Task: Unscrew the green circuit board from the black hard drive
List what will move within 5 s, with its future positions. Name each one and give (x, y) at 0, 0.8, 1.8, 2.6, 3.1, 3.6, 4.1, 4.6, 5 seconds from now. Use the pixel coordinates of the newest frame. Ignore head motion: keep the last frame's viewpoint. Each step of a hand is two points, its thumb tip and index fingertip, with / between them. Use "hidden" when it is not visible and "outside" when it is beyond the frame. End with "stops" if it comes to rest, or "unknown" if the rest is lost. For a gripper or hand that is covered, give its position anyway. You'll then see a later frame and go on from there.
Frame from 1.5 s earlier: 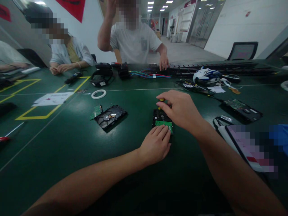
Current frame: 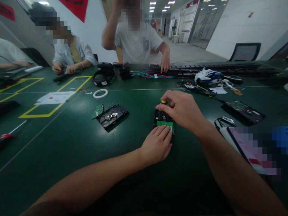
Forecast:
right hand: (158, 106)/(162, 103) (163, 102)/(161, 98) (164, 103)/(160, 100) (165, 102)/(160, 99) (165, 102)/(161, 100) (157, 106)/(166, 104) (165, 103)/(156, 97) (160, 102)/(158, 100) (162, 102)/(158, 99)

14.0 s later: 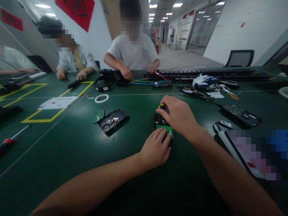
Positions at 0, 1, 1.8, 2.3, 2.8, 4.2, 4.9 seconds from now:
right hand: (159, 110)/(162, 106) (159, 110)/(159, 106) (160, 109)/(159, 107) (160, 108)/(160, 105) (163, 107)/(160, 105) stops

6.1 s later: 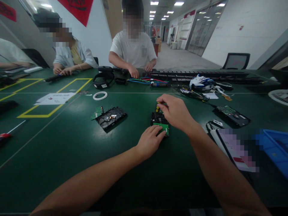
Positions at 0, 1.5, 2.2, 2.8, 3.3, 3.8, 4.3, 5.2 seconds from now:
left hand: (161, 137)/(165, 132) (165, 139)/(167, 133) (166, 142)/(167, 133) (168, 141)/(166, 134) (169, 143)/(167, 133) (170, 144)/(167, 133) stops

